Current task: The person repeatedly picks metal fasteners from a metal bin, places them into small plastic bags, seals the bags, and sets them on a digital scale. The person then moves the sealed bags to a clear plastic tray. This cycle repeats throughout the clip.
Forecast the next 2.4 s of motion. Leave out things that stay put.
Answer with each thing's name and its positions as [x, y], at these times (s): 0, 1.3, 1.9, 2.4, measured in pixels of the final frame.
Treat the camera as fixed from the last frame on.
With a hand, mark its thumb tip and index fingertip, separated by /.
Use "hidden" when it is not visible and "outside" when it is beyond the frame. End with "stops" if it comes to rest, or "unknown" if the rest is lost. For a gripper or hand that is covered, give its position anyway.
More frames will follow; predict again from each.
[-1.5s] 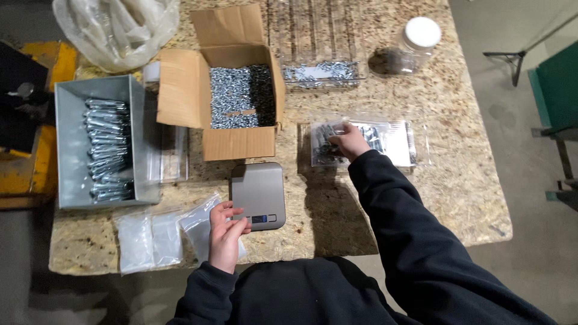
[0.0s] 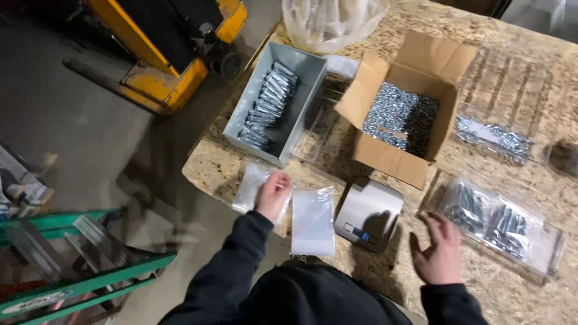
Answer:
empty clear plastic bag: [312, 219] [310, 222] [309, 221] [314, 181]
left hand: [290, 185]/[289, 179] [311, 197]/[312, 202] [312, 203]/[310, 203] [307, 170]/[305, 168]
right hand: [411, 238]/[419, 218] [322, 256]/[315, 241] [318, 258]/[316, 243] [320, 253]/[316, 238]

